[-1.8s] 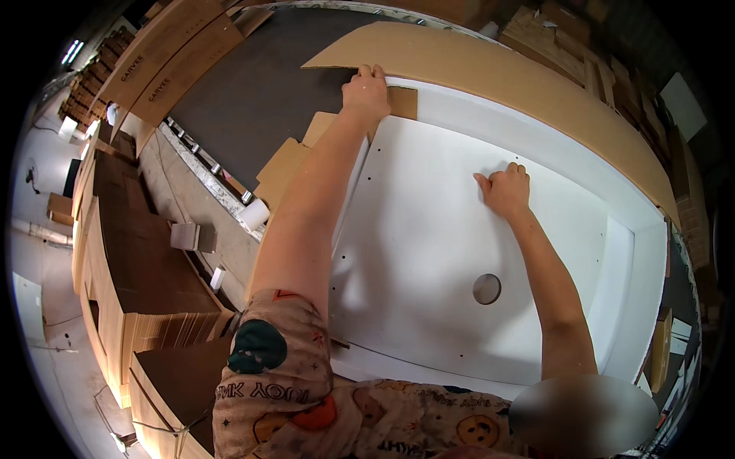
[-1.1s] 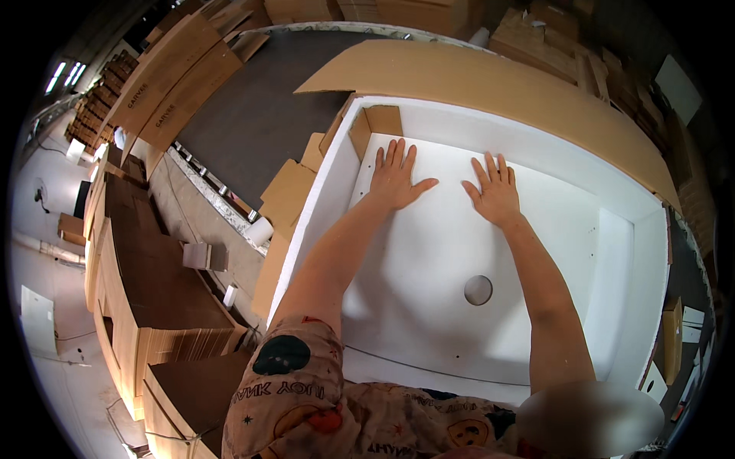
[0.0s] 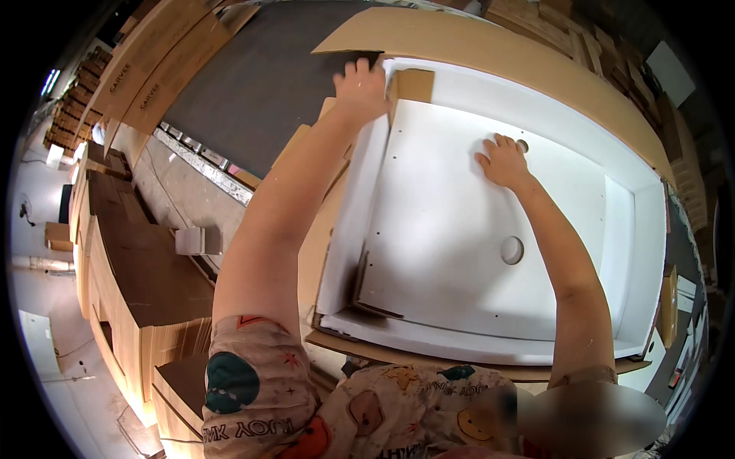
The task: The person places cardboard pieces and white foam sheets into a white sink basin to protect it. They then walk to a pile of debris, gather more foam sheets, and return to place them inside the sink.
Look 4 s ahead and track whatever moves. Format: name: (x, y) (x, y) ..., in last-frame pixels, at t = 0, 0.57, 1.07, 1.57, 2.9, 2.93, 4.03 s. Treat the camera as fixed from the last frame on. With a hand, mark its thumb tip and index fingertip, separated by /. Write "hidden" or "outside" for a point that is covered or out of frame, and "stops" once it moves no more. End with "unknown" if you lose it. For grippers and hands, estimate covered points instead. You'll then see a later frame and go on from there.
white panel with round holes: (494, 213) (490, 217) (490, 217) (490, 217) (490, 217) (490, 217) (483, 227)
left hand: (389, 97)/(379, 85) (402, 75)/(402, 65) (395, 74)/(401, 64) (395, 82)/(399, 69) (395, 84)/(398, 76) (395, 84)/(398, 75) (391, 87)/(391, 82)
right hand: (477, 152)/(482, 138) (426, 88)/(426, 102) (405, 96)/(404, 107) (400, 94)/(399, 100) (424, 149)/(412, 139) (433, 141)/(422, 129) (461, 119)/(466, 117)

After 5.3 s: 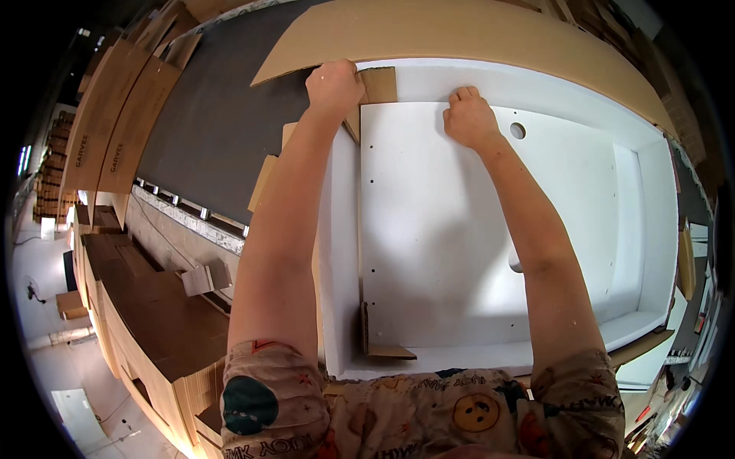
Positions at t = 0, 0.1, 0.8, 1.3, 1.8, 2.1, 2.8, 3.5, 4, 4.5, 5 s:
folded cardboard corner protector: (370, 88) (366, 88) (374, 97) (380, 100) (373, 96) (360, 139) stops
folded cardboard corner protector: (370, 345) (370, 345) (370, 345) (370, 345) (370, 345) (370, 345) (370, 358) (374, 356) (359, 348) (363, 345) (352, 361)
left hand: (348, 85)/(350, 79) (345, 83)/(346, 79) (353, 93)/(354, 92) (356, 97)/(358, 96) (365, 88)/(333, 67) (368, 143)/(336, 98) (379, 379)/(359, 385) (377, 377)/(377, 365) (320, 372)/(307, 354) (344, 356)/(333, 330) (247, 268)/(250, 264)
right hand: (450, 110)/(455, 105) (448, 109)/(452, 105) (443, 123)/(444, 114) (405, 155)/(403, 131) (436, 189)/(433, 163) (430, 195)/(426, 169) (430, 330)/(415, 308) (436, 341)/(417, 315) (363, 341)/(380, 344) (358, 358)/(378, 347) (468, 390)/(473, 384)

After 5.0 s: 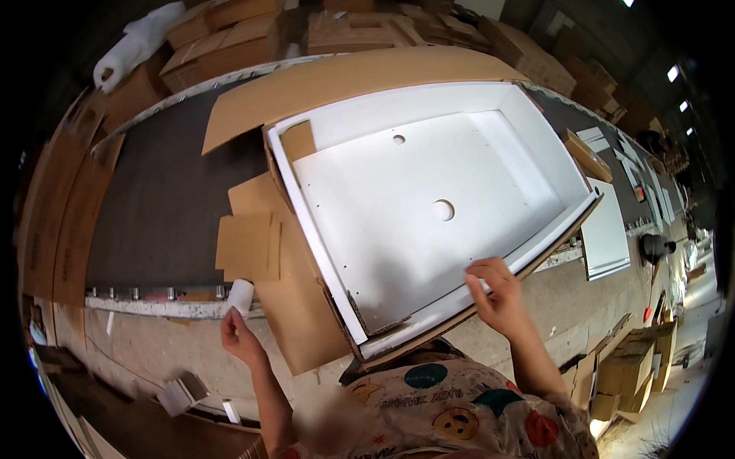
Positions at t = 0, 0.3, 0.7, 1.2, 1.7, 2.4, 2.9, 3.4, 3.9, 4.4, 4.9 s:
left hand: (235, 312)/(236, 309) (212, 293)/(209, 291) (213, 303)/(204, 298) (532, 274)/(533, 268) (617, 286)/(619, 285) (641, 305)/(641, 304) (648, 282)/(647, 281) (646, 276)/(643, 275) (646, 271)/(643, 269) (661, 281)/(659, 280) (662, 289)/(660, 288)
right hand: (471, 276)/(471, 273) (529, 288)/(528, 285) (532, 287)/(537, 281) (516, 371)/(518, 366) (523, 399)/(518, 403) (581, 378)/(577, 382) (619, 337)/(617, 341) (634, 337)/(633, 338) (653, 319)/(651, 321) (658, 325)/(656, 326) (667, 324)/(666, 325)

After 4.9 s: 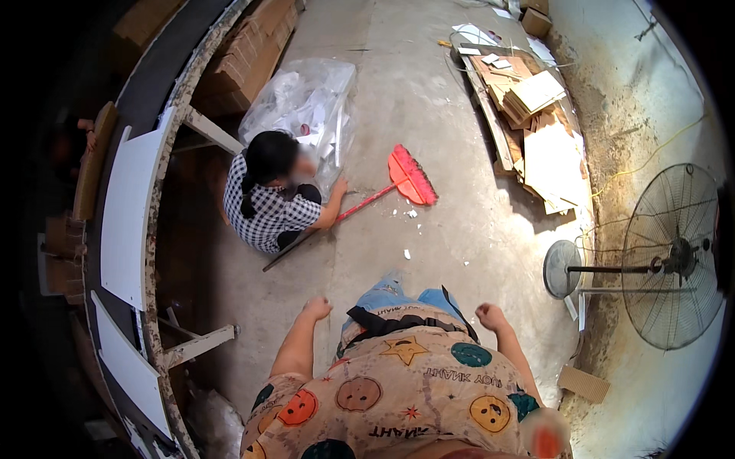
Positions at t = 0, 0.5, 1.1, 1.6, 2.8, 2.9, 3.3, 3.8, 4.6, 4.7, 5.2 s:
left hand: (333, 307)/(327, 303) (397, 198)/(388, 203) (394, 83)/(388, 86) (379, 25)/(374, 29) outside outside outside outside outside outside outside
right hand: (477, 311)/(478, 311) (537, 193)/(537, 197) (508, 100)/(510, 104) (487, 47)/(490, 50) outside outside outside outside outside outside outside

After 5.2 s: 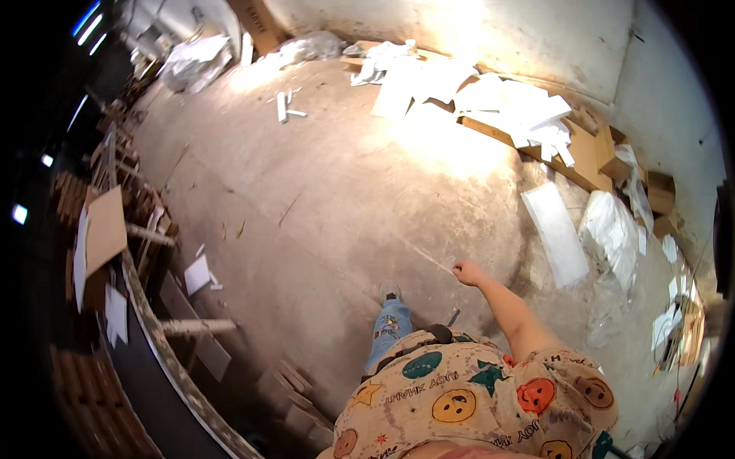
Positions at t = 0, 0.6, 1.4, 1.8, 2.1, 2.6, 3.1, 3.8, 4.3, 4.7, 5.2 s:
stack of white foam sheets: (517, 110) (517, 110) (517, 110) (517, 110) (517, 110) (539, 118) (547, 120) (553, 128) (565, 112) (531, 121) (525, 137)
left hand: (369, 392)/(363, 393) (304, 181)/(302, 183) (471, 113)/(467, 116) (503, 115)/(498, 124) (505, 114)/(498, 125) (510, 117)/(508, 122) (520, 116)/(520, 122) (537, 122)/(529, 125) (551, 119)/(547, 125) (505, 104)/(508, 111) (497, 117)/(499, 123)
right hand: (455, 271)/(454, 272) (488, 258)/(489, 262) (559, 168)/(565, 177) (566, 140)/(569, 148) (567, 152)/(569, 162) (566, 142)/(563, 153) (573, 156)/(569, 163) (582, 182)/(579, 188) unknown

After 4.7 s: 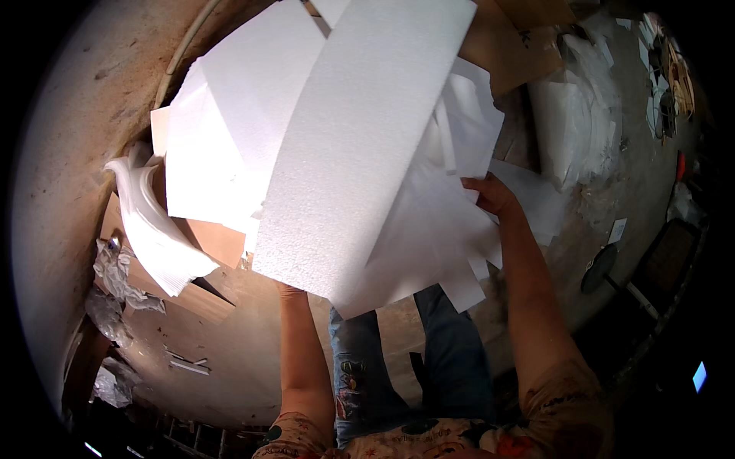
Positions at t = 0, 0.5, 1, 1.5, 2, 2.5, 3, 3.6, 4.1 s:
stack of white foam sheets: (339, 161) (358, 151) (399, 132) (410, 144) (504, 310) outside outside outside outside
left hand: (269, 239)/(284, 218) (285, 231)/(296, 215) (333, 183)/(348, 172) (326, 198)/(334, 187) (290, 304)/(306, 272) outside/(300, 444) outside outside outside
right hand: (460, 183)/(457, 168) (438, 167)/(438, 158) (487, 148)/(489, 144) (503, 200)/(509, 189) (515, 344)/(526, 322) (448, 454)/(464, 434) outside outside outside

